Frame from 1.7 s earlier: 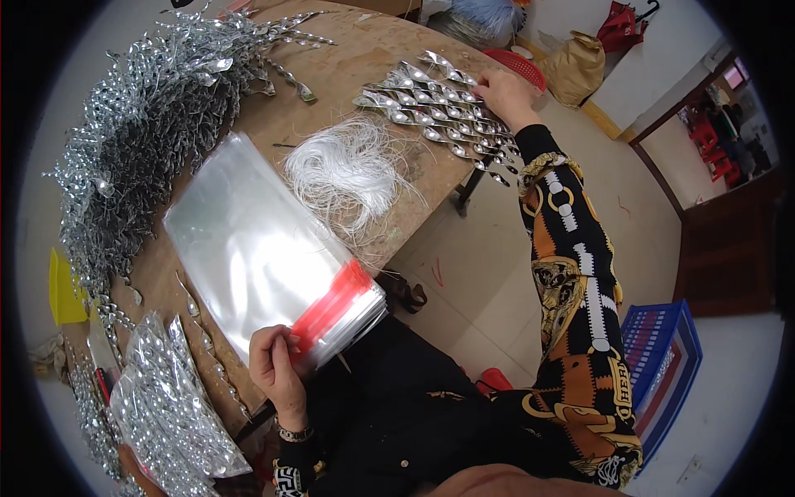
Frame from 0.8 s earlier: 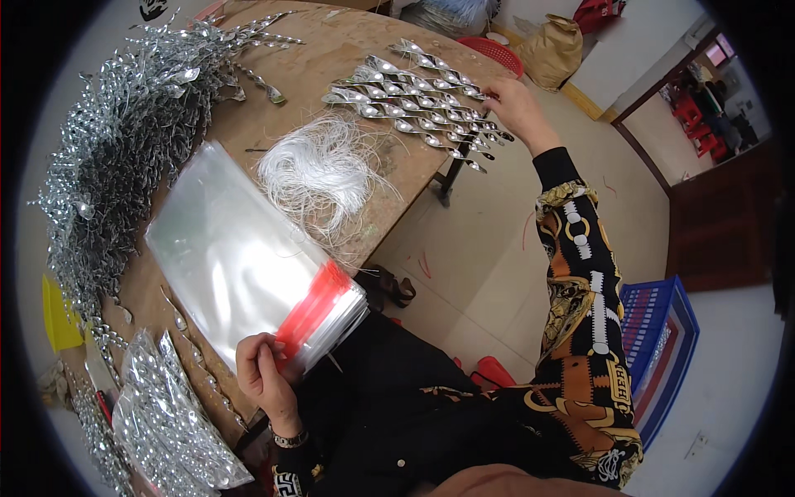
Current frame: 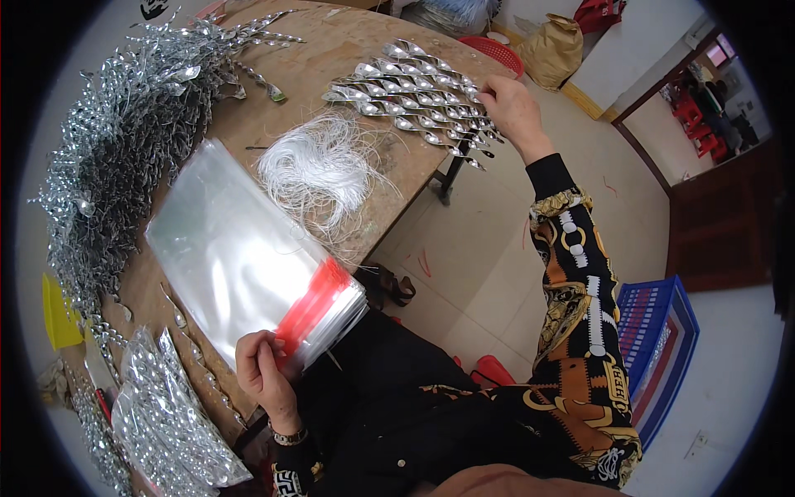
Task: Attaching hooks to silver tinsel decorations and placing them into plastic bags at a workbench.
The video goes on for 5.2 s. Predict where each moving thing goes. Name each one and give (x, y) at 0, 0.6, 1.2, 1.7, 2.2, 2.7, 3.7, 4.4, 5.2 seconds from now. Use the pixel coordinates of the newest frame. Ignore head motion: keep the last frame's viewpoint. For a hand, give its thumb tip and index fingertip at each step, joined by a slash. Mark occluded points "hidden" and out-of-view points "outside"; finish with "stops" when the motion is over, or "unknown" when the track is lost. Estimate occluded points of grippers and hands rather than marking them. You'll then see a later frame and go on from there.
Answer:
right hand: (483, 94)/(489, 92) (513, 109)/(515, 99) (510, 117)/(504, 116) (514, 109)/(511, 107) (515, 135)/(513, 129) (515, 123)/(512, 120) (502, 134)/(504, 128) (487, 148)/(493, 140) (510, 152)/(512, 138)

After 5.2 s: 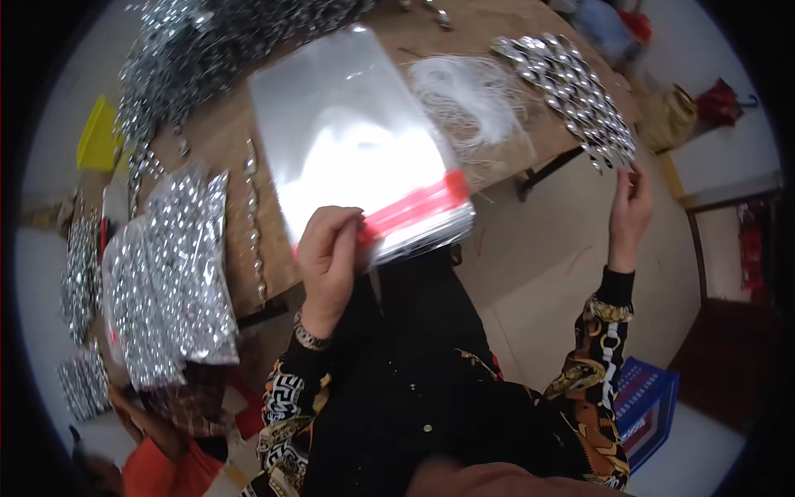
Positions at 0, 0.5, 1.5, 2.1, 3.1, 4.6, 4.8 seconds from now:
twisted silver icicle ornament: (253, 221) (253, 221) (278, 220) (280, 245) (306, 258) (334, 264) (334, 262)
thin white string: hidden hidden hidden hidden hidden (471, 131) (478, 146)
left hand: (349, 225)/(358, 215) (290, 266)/(288, 251) (247, 302)/(231, 284) (244, 246)/(273, 225) (322, 252)/(327, 254) (350, 258)/(356, 258) (351, 256)/(357, 256)
right hand: (624, 171)/(629, 162) (378, 231)/(373, 224) (287, 289)/(279, 286) (349, 345)/(336, 340) (503, 113)/(505, 107) (476, 119)/(484, 125) (486, 128)/(489, 137)

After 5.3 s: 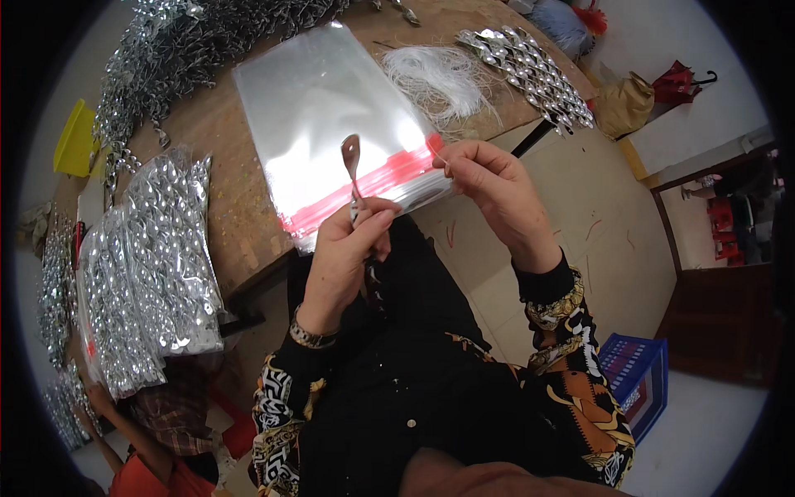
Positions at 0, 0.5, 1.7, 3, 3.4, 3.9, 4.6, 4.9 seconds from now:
twisted silver icicle ornament: (359, 224) (382, 222) (349, 226) (376, 223) (382, 223) (382, 224) (387, 227) (392, 228)
thin white string: (439, 155) (415, 200) (392, 201) (411, 197) (410, 189) (414, 194) (413, 185) (415, 185)
left hand: (386, 214)/(398, 206) (412, 215)/(421, 207) (340, 208)/(376, 212) (379, 229)/(378, 222) (383, 231)/(382, 224) (383, 230)/(382, 224) (388, 233)/(386, 228) (392, 237)/(392, 230)
right hand: (454, 167)/(443, 168) (430, 194)/(402, 194) (418, 194)/(420, 195) (414, 200)/(419, 201) (417, 199)/(422, 202) (420, 201)/(425, 205) (420, 196)/(425, 201) (425, 194)/(428, 197)

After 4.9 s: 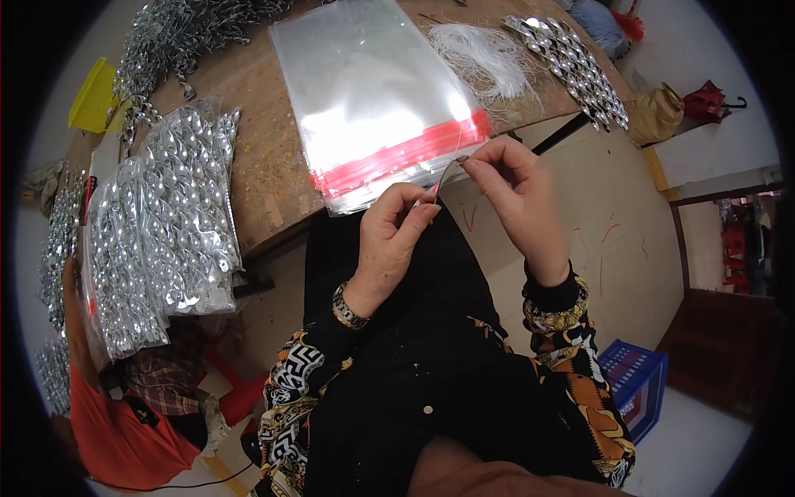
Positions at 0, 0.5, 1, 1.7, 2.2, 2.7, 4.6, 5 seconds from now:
twisted silver icicle ornament: (432, 196) (444, 211) (440, 230) (438, 231) (407, 222) (375, 208) (359, 237) (361, 240)
thin white string: (462, 155) (458, 174) (456, 204) (455, 206) (436, 198) (441, 204) (365, 165) (368, 168)
left hand: (430, 207)/(430, 199) (444, 222)/(444, 211) (435, 220)/(442, 211) (434, 217)/(440, 215) (399, 193)/(404, 193) (352, 176)/(358, 177) (350, 169)/(356, 157) (358, 169)/(359, 150)
right hand: (471, 165)/(473, 169) (469, 183)/(467, 180) (464, 206)/(462, 206) (461, 210)/(458, 209) (458, 203)/(451, 190) (499, 241)/(484, 232) (380, 180)/(372, 163) (376, 178)/(368, 171)

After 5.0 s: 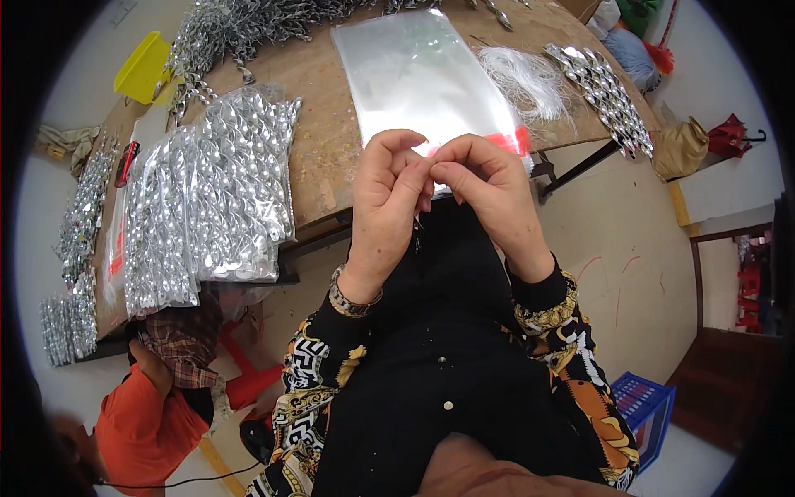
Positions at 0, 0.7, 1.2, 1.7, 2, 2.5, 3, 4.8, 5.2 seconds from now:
thin white string: (431, 159) (439, 165) (434, 161) (434, 163) (436, 163) (436, 167) (443, 170) (479, 141) (479, 129)
left hand: (422, 159)/(424, 143) (425, 165)/(433, 163) (422, 162)/(432, 162) (423, 163)/(433, 164) (427, 166)/(436, 165) (427, 168)/(437, 167) (435, 175)/(440, 176) (467, 148)/(468, 144) (456, 136)/(465, 132)

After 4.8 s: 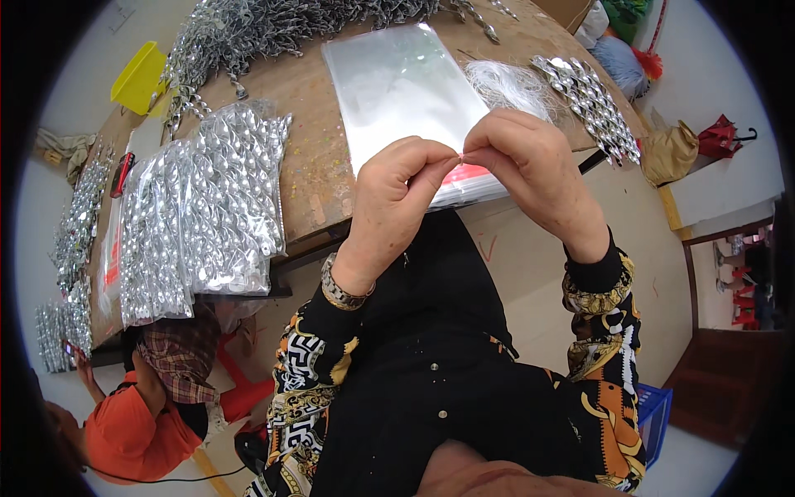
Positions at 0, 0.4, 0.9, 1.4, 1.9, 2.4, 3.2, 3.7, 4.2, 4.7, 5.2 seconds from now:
twisted silver icicle ornament: hidden (412, 227) (414, 235) (415, 242) (417, 249) (421, 251) hidden hidden hidden hidden hidden
thin white string: (461, 157) (462, 145) (455, 146) (453, 164) (465, 174) (472, 175) (462, 172) (465, 175) (466, 176) (469, 177) (486, 174)
left hand: (450, 164)/(450, 160) (440, 153)/(448, 148) (445, 161)/(454, 159) (450, 166)/(458, 165) (448, 168)/(462, 174) (463, 182)/(473, 189) (456, 178)/(467, 183) (461, 185)/(469, 187) (460, 190)/(465, 186) (461, 184)/(471, 188) (460, 183)/(469, 190)
right hand: (480, 154)/(479, 144) (489, 143)/(486, 149) (477, 164)/(476, 167) (479, 195)/(482, 192) (485, 174)/(482, 173) (481, 169)/(478, 166) (480, 176)/(477, 171) (482, 177)/(482, 173) (483, 180)/(479, 174) (483, 179)/(483, 178) (509, 157)/(504, 159)

